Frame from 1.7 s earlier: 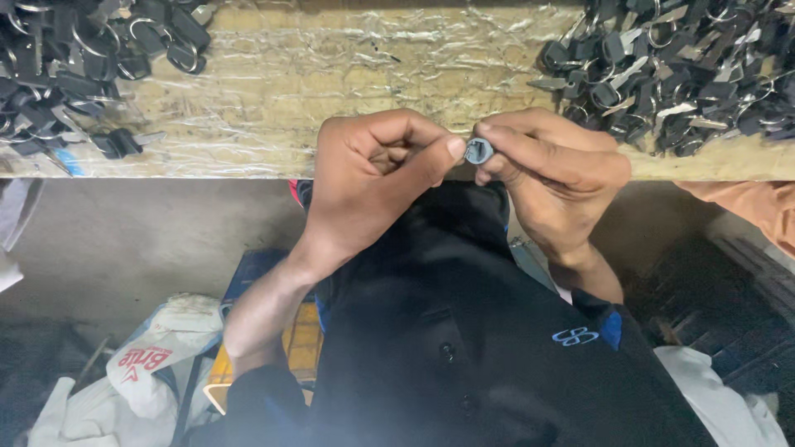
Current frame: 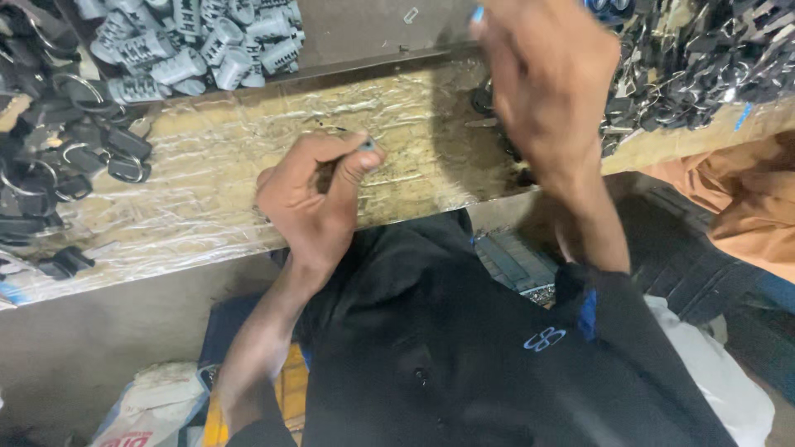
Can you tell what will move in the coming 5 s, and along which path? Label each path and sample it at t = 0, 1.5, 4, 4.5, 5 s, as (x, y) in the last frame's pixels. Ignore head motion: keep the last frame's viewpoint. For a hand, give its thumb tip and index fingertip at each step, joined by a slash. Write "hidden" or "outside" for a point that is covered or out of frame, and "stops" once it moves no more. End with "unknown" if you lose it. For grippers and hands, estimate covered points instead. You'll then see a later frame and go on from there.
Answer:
grey lock cylinder: (368, 148) (349, 160) (384, 140) stops
blue lock cap: hidden (351, 155) (406, 140) stops
black-headed keys on a ring: hidden (505, 83) (407, 113) stops
left hand: (372, 153)/(362, 145) (362, 159)/(356, 144) (378, 167)/(388, 161) (339, 131)/(332, 131) (346, 144)/(348, 145)

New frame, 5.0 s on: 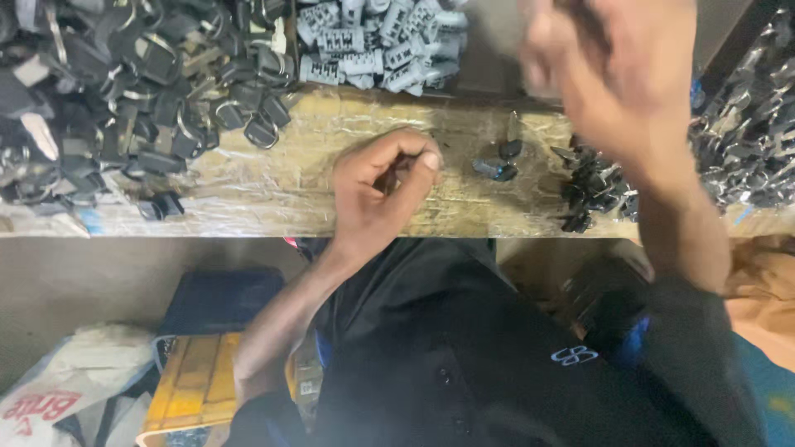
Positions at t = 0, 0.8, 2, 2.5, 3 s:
left hand: (435, 158)/(438, 160) (487, 192)/(485, 192) (441, 149)/(435, 143) (439, 143)/(433, 138) (426, 130)/(427, 134)
right hand: (521, 69)/(523, 83) (505, 194)/(498, 189) unknown

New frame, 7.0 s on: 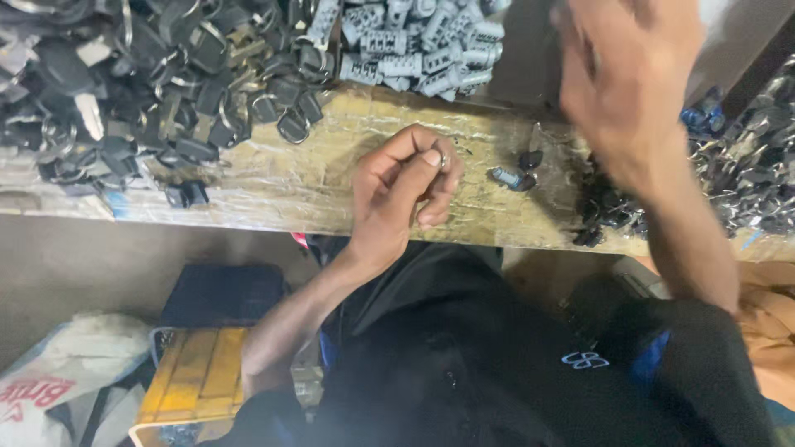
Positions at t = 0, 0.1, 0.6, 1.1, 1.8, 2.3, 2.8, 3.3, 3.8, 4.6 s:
grey lock cylinder: hidden (558, 124) (514, 213) (502, 220) (496, 207) (471, 159) (476, 162) (488, 194) (505, 282) (438, 224)
blue lock cap: hidden hidden hidden hidden hidden hidden hidden hidden (520, 269) (442, 222)
small metal lock part: (442, 161) (464, 170) (506, 211) (498, 217) hidden hidden hidden hidden hidden hidden
left hand: (438, 160)/(451, 168) (455, 164)/(470, 173) (491, 206)/(505, 222) (486, 214)/(482, 217) (493, 205)/(490, 192) (467, 161)/(465, 157) (469, 163)/(467, 156) (484, 191)/(487, 192) (525, 269)/(515, 258) (437, 239)/(448, 212)

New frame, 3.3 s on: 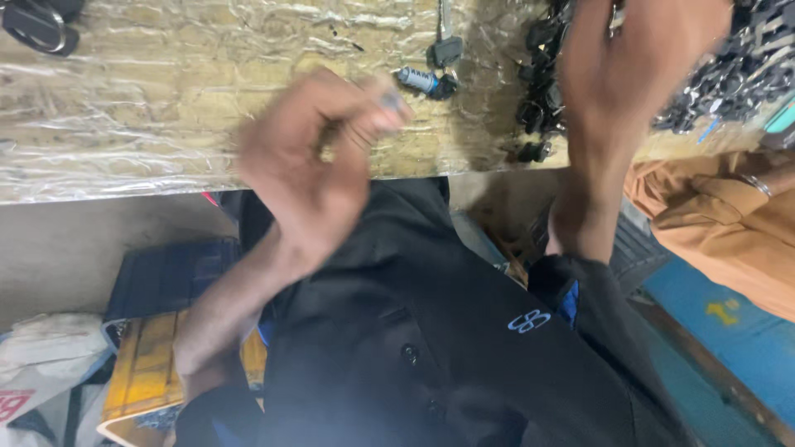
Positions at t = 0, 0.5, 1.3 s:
grey lock cylinder: (390, 103) (436, 215) (338, 155)
blue lock cap: hidden (451, 196) (342, 151)
left hand: (385, 101)/(388, 101) (455, 196)/(443, 184) (335, 175)/(352, 138)
right hand: outside (456, 195)/(459, 181) (454, 74)/(477, 40)

